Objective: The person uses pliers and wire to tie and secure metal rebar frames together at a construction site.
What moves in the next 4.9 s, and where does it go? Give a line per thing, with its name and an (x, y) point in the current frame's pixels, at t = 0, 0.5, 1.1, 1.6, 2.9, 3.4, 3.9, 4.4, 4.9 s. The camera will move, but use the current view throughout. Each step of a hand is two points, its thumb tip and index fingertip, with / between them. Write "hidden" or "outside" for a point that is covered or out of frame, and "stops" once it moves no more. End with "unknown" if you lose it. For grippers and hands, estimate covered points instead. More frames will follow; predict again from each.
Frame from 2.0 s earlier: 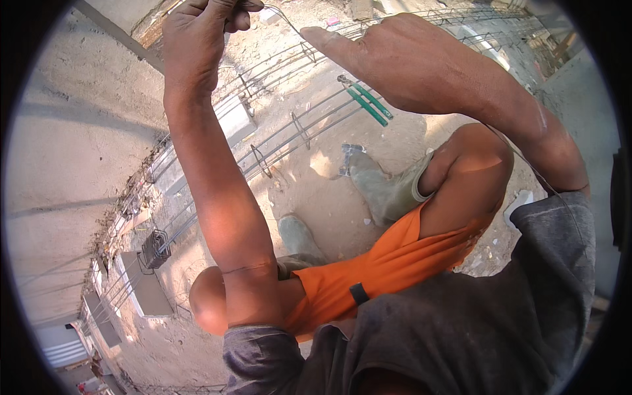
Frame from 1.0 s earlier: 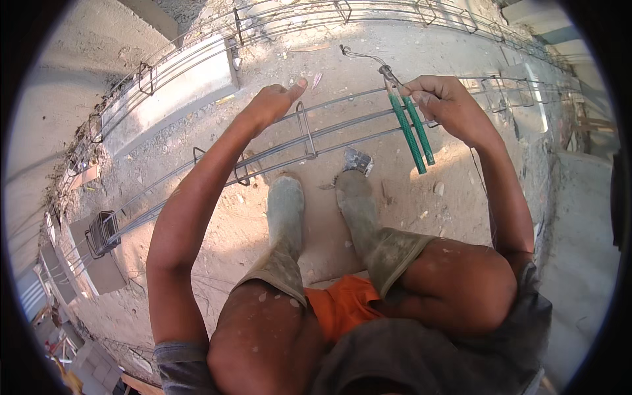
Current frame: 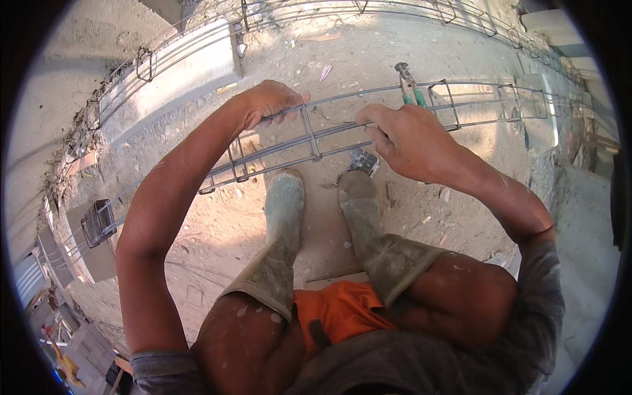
thin tie wire: (348, 122) (324, 139) (305, 114) (312, 86) (325, 77) (318, 96) (310, 102) (304, 89) (313, 95)
left hand: (311, 98)/(291, 111) (314, 98)/(280, 114) (313, 97)/(291, 109) (307, 94)/(298, 107) (326, 93)/(319, 91) (314, 92)/(306, 95) (308, 93)/(299, 101) (310, 107)/(302, 114) (309, 106)/(304, 111)
right hand: (378, 133)/(367, 117) (348, 158)/(336, 140) (323, 139)/(317, 121) (326, 80)/(329, 74) (331, 83)/(345, 77) (332, 124)/(325, 104) (328, 114)/(328, 111) (307, 78)/(310, 72) (332, 90)/(334, 86)

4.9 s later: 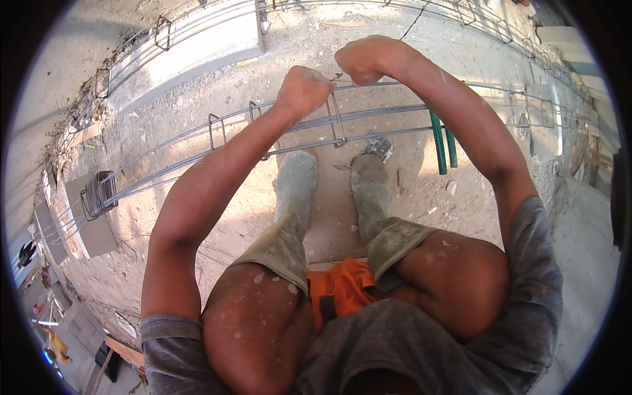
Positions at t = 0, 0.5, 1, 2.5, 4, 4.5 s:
green-handled pliers: (440, 126) (440, 126) (442, 100) (363, 37) (360, 39) (377, 16)
thin tie wire: (338, 75) (311, 37) (309, 27) (312, 31) (335, 29) hidden
left hand: (332, 85)/(326, 91) (335, 75)/(316, 90) (327, 90)/(311, 88) (335, 99)/(328, 73) (338, 68)/(331, 79) (385, 25)/outside
right hand: (358, 72)/(359, 69) (356, 25)/(363, 17) (440, 136)/(448, 111) (401, 22)/(373, 17) (394, 7)/(382, 4) (387, 0)/outside

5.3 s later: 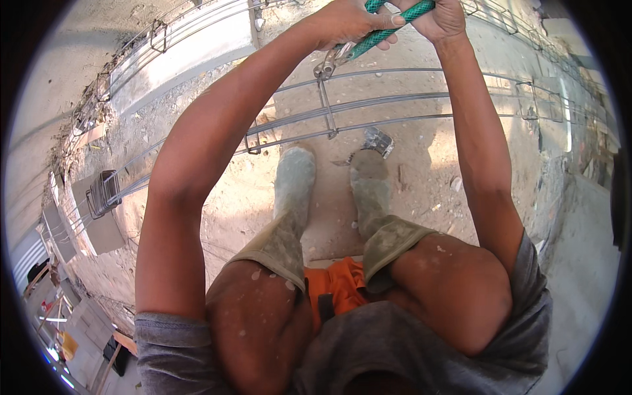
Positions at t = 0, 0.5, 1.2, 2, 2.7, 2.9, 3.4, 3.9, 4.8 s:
green-handled pliers: (367, 36) (344, 34) (333, 37) (330, 34) (329, 34) (328, 34) (329, 32) (372, 55) (324, 32)
left hand: (401, 22)/(392, 29) (372, 1)/(370, 9) outside outside outside outside outside (431, 56)/(401, 44) outside

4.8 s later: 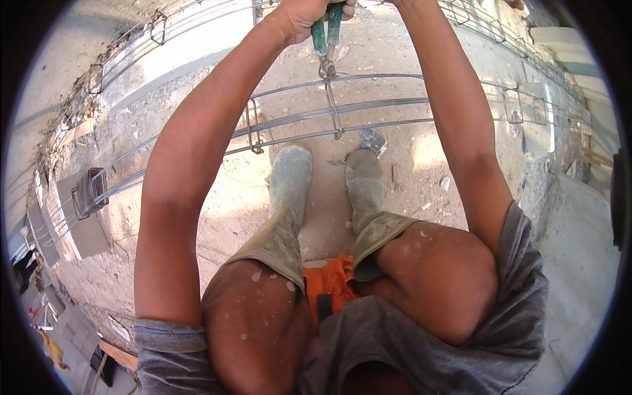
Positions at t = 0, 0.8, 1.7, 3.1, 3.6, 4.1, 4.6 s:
green-handled pliers: (327, 35) (363, 42) (305, 42) (260, 23) (301, 21) (328, 24) (337, 31)
left hand: outside (403, 26)/(394, 29) outside (272, 5)/(265, 7) (326, 8)/(324, 4) (356, 16)/(348, 21) (357, 31)/(343, 14)
right hand: outside outside outside (310, 91)/(276, 62) outside outside outside

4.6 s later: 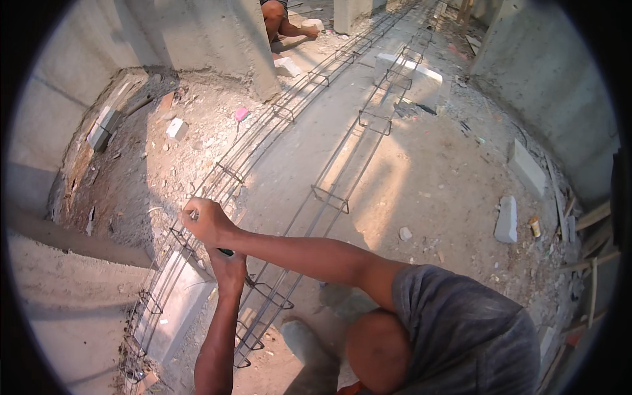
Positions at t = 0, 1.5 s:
green-handled pliers: (227, 253) (292, 301)
left hand: (237, 238)/(223, 234) (239, 292)/(234, 281)
right hand: (182, 217)/(189, 214) (327, 297)/(309, 310)

